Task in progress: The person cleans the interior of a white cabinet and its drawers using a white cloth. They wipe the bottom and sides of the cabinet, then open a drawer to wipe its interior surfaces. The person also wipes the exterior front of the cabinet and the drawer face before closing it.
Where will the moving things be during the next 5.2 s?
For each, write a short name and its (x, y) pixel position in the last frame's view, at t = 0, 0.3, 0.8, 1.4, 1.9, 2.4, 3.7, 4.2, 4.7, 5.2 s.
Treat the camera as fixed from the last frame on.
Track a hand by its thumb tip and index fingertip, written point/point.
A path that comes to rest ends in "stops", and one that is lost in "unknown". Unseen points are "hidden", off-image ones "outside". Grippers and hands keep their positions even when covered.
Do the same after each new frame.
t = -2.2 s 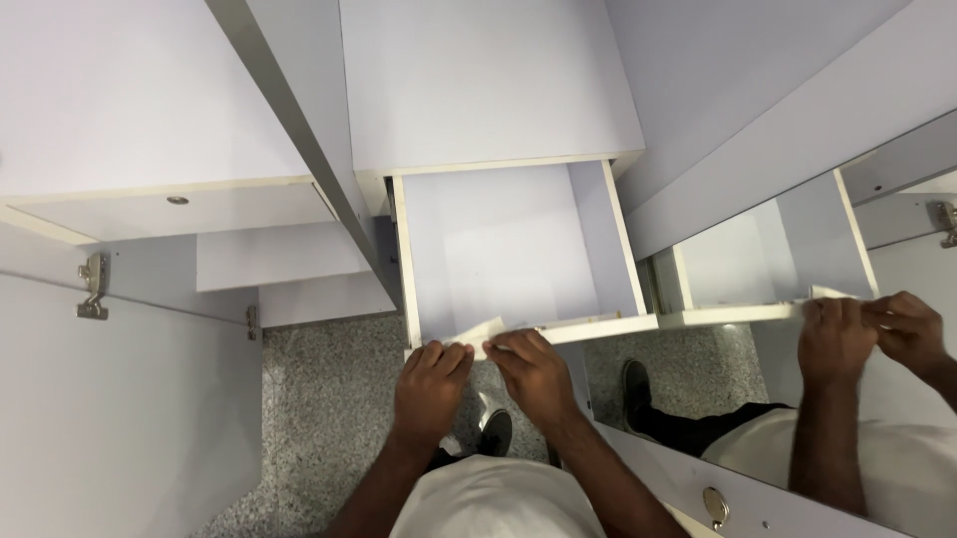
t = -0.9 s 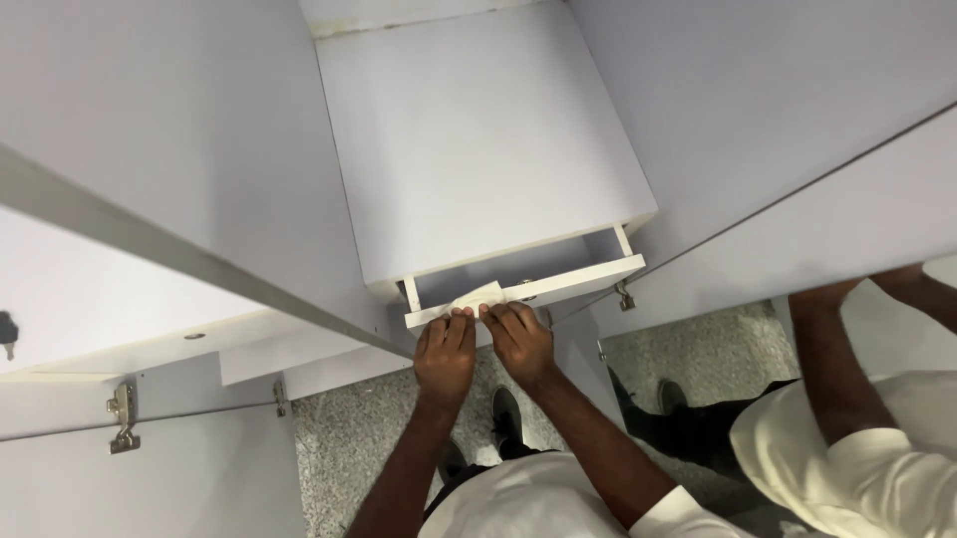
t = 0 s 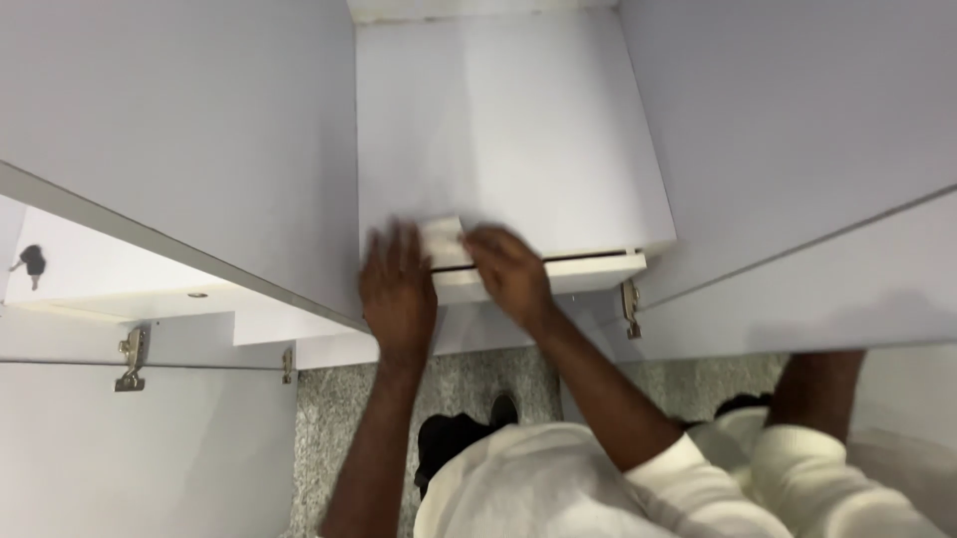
folded white cloth: (440, 239) (409, 233) (409, 237) (423, 260) (424, 345) (375, 510) (222, 144) (264, 71) (111, 49) (62, 82)
white drawer with lock: (523, 276) (498, 284) (501, 281) (494, 303) (494, 303) (494, 303) hidden hidden hidden hidden
left hand: (424, 267)/(417, 257) (452, 308)/(421, 245) (451, 305)/(423, 248) (428, 288)/(432, 266) (421, 367)/(411, 348) (369, 521)/(371, 517) (211, 183)/(208, 143) (255, 105)/(253, 65) (125, 93)/(98, 58) (91, 111)/(70, 95)
right hand: (477, 256)/(463, 239) (531, 261)/(554, 235) (526, 292)/(550, 247) (462, 299)/(453, 242) (444, 346)/(429, 342) (391, 501)/(385, 499) (215, 167)/(230, 152) (274, 89)/(275, 62) (144, 64)/(122, 44) (96, 100)/(84, 89)

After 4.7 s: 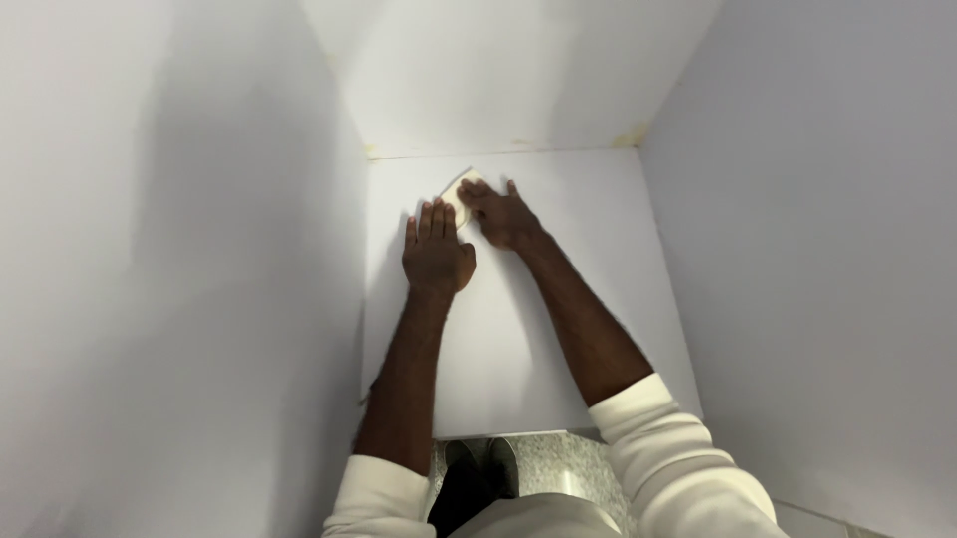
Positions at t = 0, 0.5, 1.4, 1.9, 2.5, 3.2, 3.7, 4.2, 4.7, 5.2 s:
folded white cloth: (456, 196) (402, 220) (595, 238) (605, 367) (545, 402) (436, 328) (397, 299) (402, 299) (406, 233) (509, 282)
left hand: (462, 243)/(445, 204) (431, 260)/(413, 239) (575, 269)/(585, 232) (572, 400)/(589, 360) (518, 409)/(522, 395) (418, 337)/(417, 328) (403, 335)/(396, 311) (417, 332)/(397, 304) (424, 259)/(404, 226) (515, 324)/(508, 284)
right hand: (476, 213)/(458, 188) (419, 238)/(404, 222) (603, 249)/(614, 228) (641, 423)/(617, 366) (565, 434)/(566, 398) (445, 352)/(444, 342) (412, 320)/(401, 306) (424, 302)/(415, 294) (432, 231)/(425, 220) (539, 292)/(532, 276)

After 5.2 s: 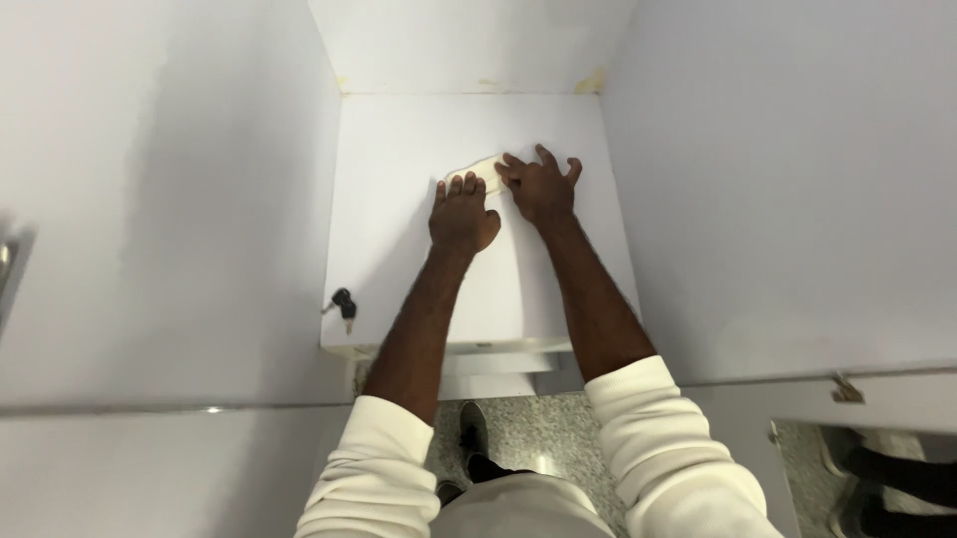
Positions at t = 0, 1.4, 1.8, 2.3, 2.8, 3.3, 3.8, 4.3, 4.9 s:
folded white cloth: (477, 175) (579, 361) (586, 345) (593, 251) (589, 178) (566, 147) (442, 238) (432, 337) (403, 262)
left hand: (486, 214)/(476, 179) (588, 397)/(590, 367) (559, 370)/(581, 343) (582, 287)/(592, 253) (582, 204)/(589, 175) (577, 185)/(567, 156) (481, 288)/(447, 252) (447, 406)/(424, 355) (434, 315)/(406, 276)
right hand: (506, 180)/(498, 168) (595, 385)/(595, 357) (599, 365)/(598, 338) (607, 262)/(608, 263) (598, 178)/(605, 183) (575, 151)/(569, 140) (461, 242)/(447, 231) (463, 367)/(440, 353) (420, 275)/(412, 268)

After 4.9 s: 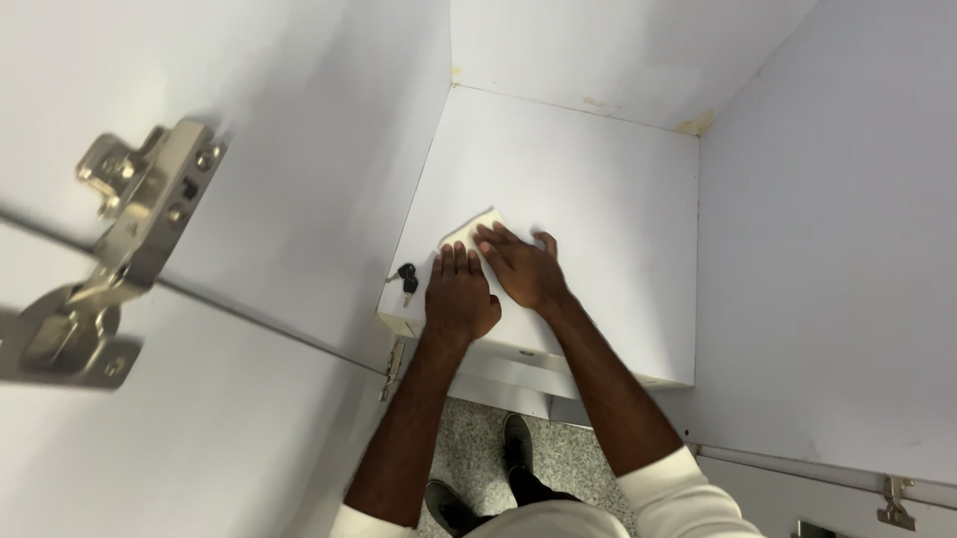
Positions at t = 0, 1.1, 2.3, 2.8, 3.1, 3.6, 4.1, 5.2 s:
folded white cloth: (471, 235) (427, 215) (499, 337) (673, 377) (669, 314) (636, 284) (655, 323) (655, 323)
bunch of black-headed keys: (405, 278) (405, 278) (405, 278) (405, 278) (405, 278) (405, 278) (418, 262) (535, 416)
left hand: (483, 295)/(467, 250) (485, 285)/(465, 260) (471, 348)/(483, 337) (639, 389)/(644, 377) (622, 334)/(636, 317) (558, 289)/(569, 280) (427, 269)/(409, 269) (534, 424)/(531, 425)
right hand: (487, 251)/(477, 244) (441, 231)/(420, 227) (507, 357)/(496, 326) (653, 403)/(659, 373) (649, 347)/(644, 309) (630, 318)/(632, 280) (648, 318)/(652, 285) (539, 422)/(537, 423)

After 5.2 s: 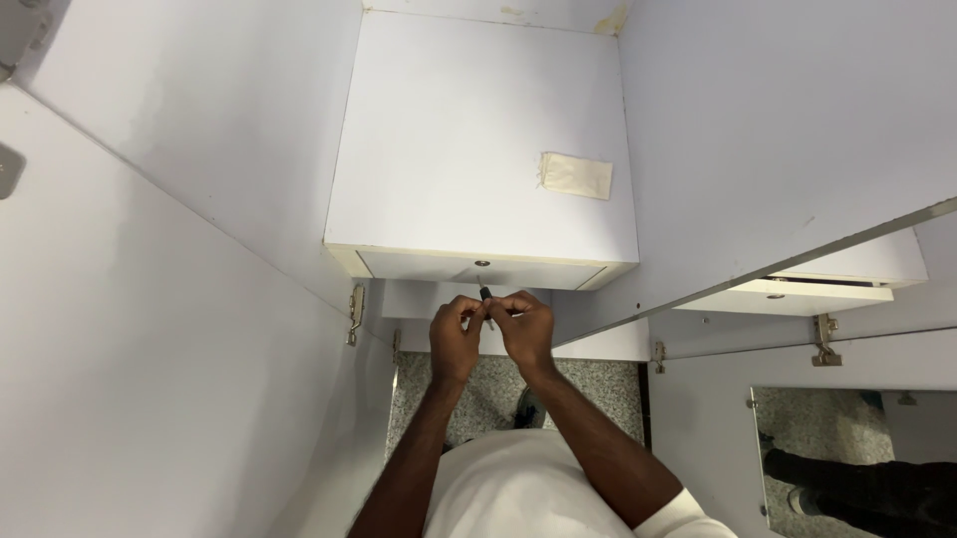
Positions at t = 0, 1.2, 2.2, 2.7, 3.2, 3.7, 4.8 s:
white drawer with lock: (481, 271) (481, 271) (481, 271) (481, 271) (481, 271) (471, 262) (472, 293)
bunch of black-headed keys: (486, 300) (471, 291) (460, 284) (466, 283) (496, 333) stops
left hand: (484, 307)/(482, 309) (475, 303)/(474, 287) (472, 292)/(475, 296) (461, 304)/(458, 290) (363, 268)/(378, 281) (367, 259)/(391, 270) (346, 299)/(384, 302)
right hand: (488, 303)/(488, 306) (476, 298)/(479, 299) (469, 287)/(466, 293) (476, 286)/(479, 285) (533, 308)/(541, 301) (580, 269)/(563, 268) (590, 298)/(561, 298)

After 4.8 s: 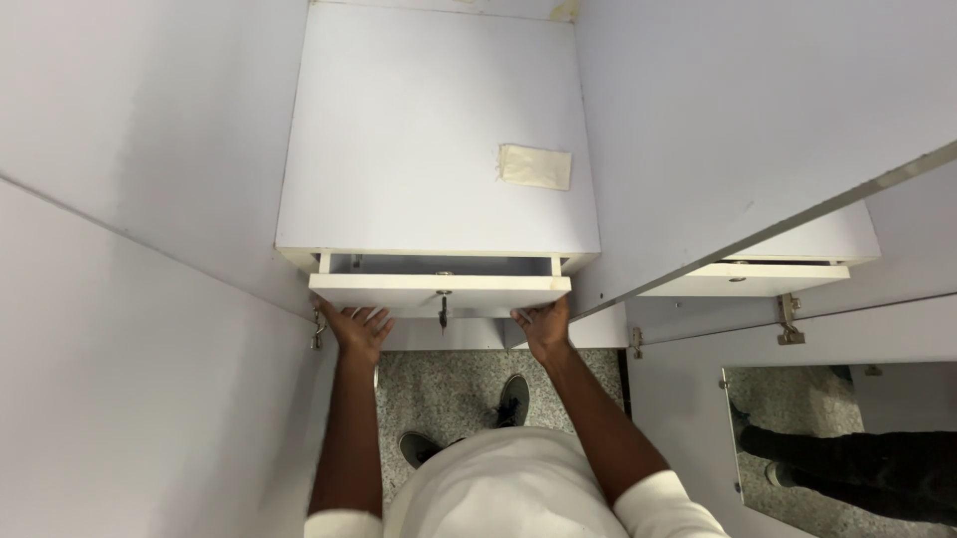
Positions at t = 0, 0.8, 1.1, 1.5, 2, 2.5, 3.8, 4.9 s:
white drawer with lock: (441, 285) (446, 283) (460, 284) (490, 316) (524, 390) (494, 390) (513, 517) (525, 508)
left hand: (314, 300)/(355, 302) (399, 231)/(334, 201) (405, 241)/(330, 213) (392, 299)/(346, 256) (430, 381)/(427, 387) (419, 392)/(414, 399) (423, 528)/outside outside
right hand: (560, 285)/(533, 286) (500, 253)/(538, 204) (506, 261)/(568, 217) (518, 325)/(567, 270) (542, 414)/(553, 361) (518, 431)/(538, 377) outside/(562, 508) outside/(557, 528)

